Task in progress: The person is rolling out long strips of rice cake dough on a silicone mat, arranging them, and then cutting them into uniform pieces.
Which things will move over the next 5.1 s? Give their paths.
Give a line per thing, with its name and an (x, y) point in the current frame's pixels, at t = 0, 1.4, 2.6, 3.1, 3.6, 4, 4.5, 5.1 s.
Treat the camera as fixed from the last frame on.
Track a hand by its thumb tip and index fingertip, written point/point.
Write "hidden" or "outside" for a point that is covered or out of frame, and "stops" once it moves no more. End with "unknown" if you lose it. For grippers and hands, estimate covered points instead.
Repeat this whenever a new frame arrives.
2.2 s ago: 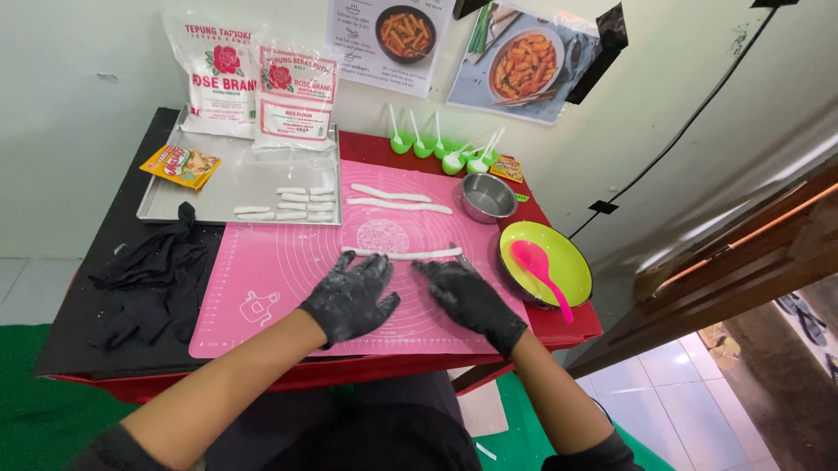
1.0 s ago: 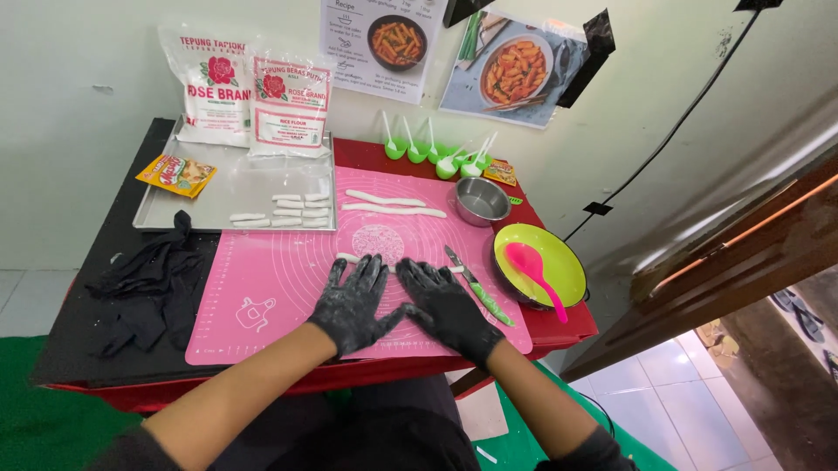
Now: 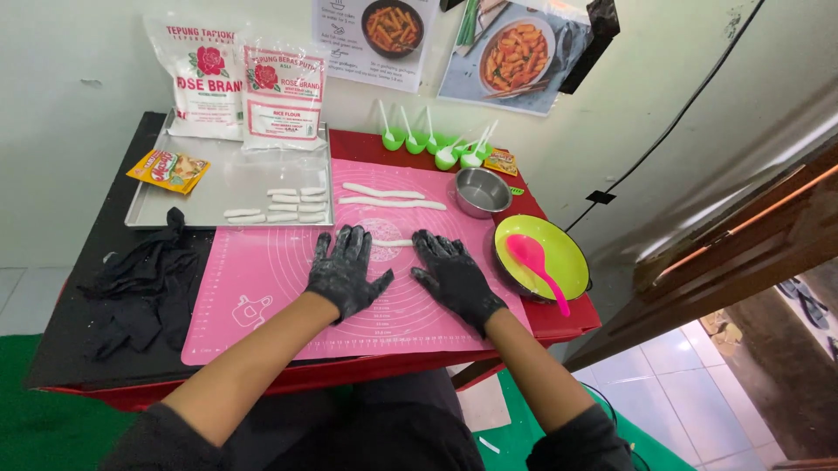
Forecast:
long white dough strip: (394, 242) (384, 224) (380, 216) (388, 217) (393, 216) stops
green-handled knife: (476, 281) (476, 281) (476, 281) (476, 281) (476, 281) (469, 271) (472, 277) (479, 257)
left hand: (393, 273)/(367, 235) (395, 258)/(364, 224) (434, 236)/(411, 212) (437, 255)/(429, 225) (428, 256)/(421, 213) (331, 235)/(315, 192) (309, 221)/(313, 188) (377, 297)/(388, 270)
right hand: (412, 270)/(415, 236) (404, 245)/(395, 217) (426, 232)/(425, 201) (444, 251)/(438, 225) (476, 233)/(475, 213) (472, 291)/(473, 275) (475, 299)/(481, 289) (480, 275)/(483, 250)

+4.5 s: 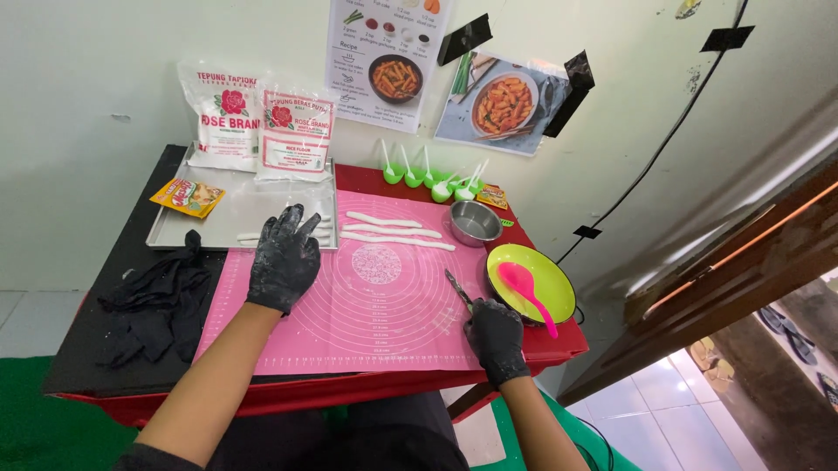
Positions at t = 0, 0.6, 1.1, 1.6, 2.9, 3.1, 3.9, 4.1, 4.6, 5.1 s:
green-handled knife: (466, 300) (473, 280) (477, 260) (476, 243) (437, 267) (435, 269) (433, 275) (433, 276) (429, 274) (436, 272)
left hand: (315, 243)/(320, 212) (376, 314)/(387, 290) (393, 333)/(408, 321) (398, 339)/(408, 334) (401, 348)/(421, 340) stops
right hand: (470, 321)/(475, 312) (474, 297)/(477, 274) (476, 270)/(478, 264) (473, 252)/(482, 244) (436, 280)/(448, 270) (434, 283)/(446, 272) (428, 291)/(442, 275) (428, 292)/(440, 277) (425, 290)/(436, 275) (435, 287)/(447, 274)

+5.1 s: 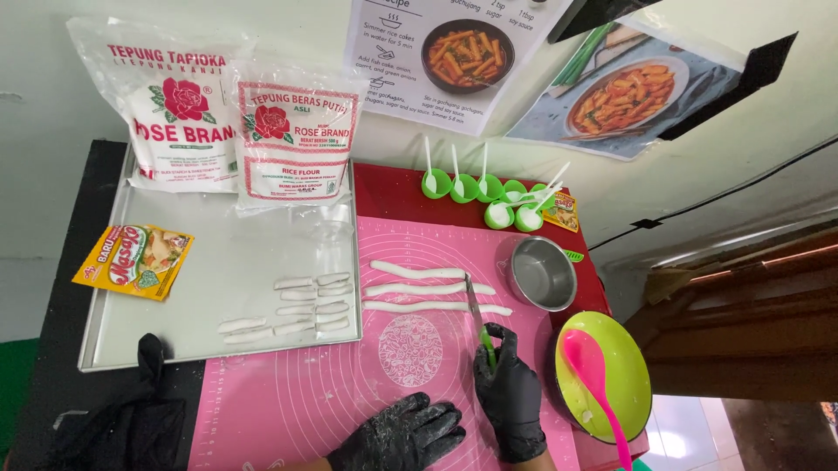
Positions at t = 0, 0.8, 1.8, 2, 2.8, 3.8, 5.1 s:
green-handled knife: (481, 326) (485, 327) (483, 322) (485, 322) (509, 329) (498, 360) (515, 324)
right hand: (479, 351)/(494, 331) (484, 354)/(499, 333) (482, 347)/(497, 325) (485, 347)/(501, 326) (510, 357)/(524, 336) (504, 384)/(512, 363) (514, 351)/(530, 329)

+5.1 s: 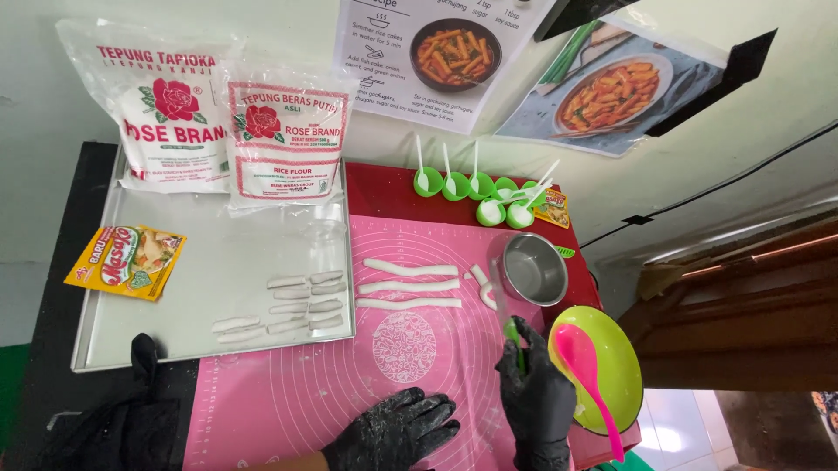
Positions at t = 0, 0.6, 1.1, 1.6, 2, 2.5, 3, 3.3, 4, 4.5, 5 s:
green-handled knife: (507, 321) (466, 323) (466, 322) (465, 322) (467, 322) (465, 322) (465, 323) (466, 322) (465, 324) (452, 331) (445, 345)
left hand: (433, 455)/(455, 426) (430, 452)/(455, 425) (435, 461)/(455, 426) (436, 463)/(456, 427) (436, 462)/(456, 426) (436, 462)/(455, 426) (436, 462)/(456, 426) (436, 464)/(456, 426) (437, 461)/(457, 427) (438, 446)/(454, 415) (362, 320)/(361, 280)
right hand: (506, 347)/(522, 326) (475, 344)/(481, 323) (475, 343)/(481, 322) (475, 341)/(479, 322) (475, 342)/(481, 321) (474, 343)/(480, 323) (474, 342)/(479, 322) (474, 342)/(481, 323) (474, 343)/(480, 322) (469, 348)/(466, 330) (463, 360)/(458, 346)

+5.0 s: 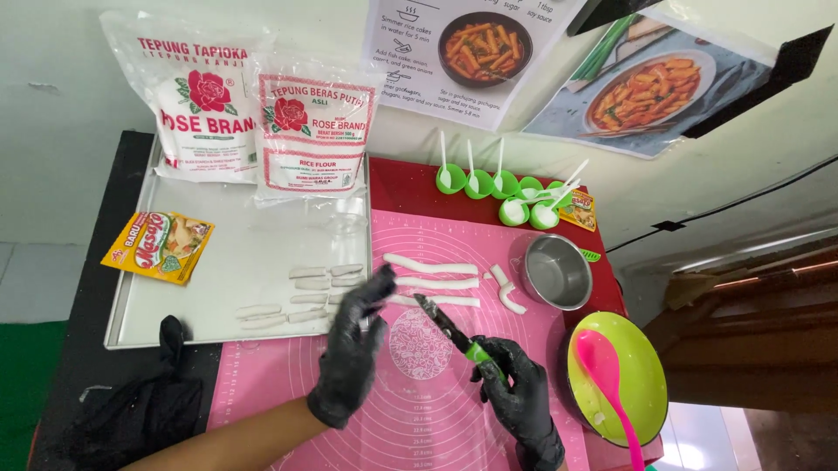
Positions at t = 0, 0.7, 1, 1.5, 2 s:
green-handled knife: (463, 343) (432, 359) stops
left hand: (381, 313)/(382, 273) (331, 289)/(329, 249) (329, 287)/(330, 249) (332, 289)/(332, 250) (335, 290)/(334, 251)
right hand: (481, 359)/(476, 344) (448, 377)/(441, 350) stops

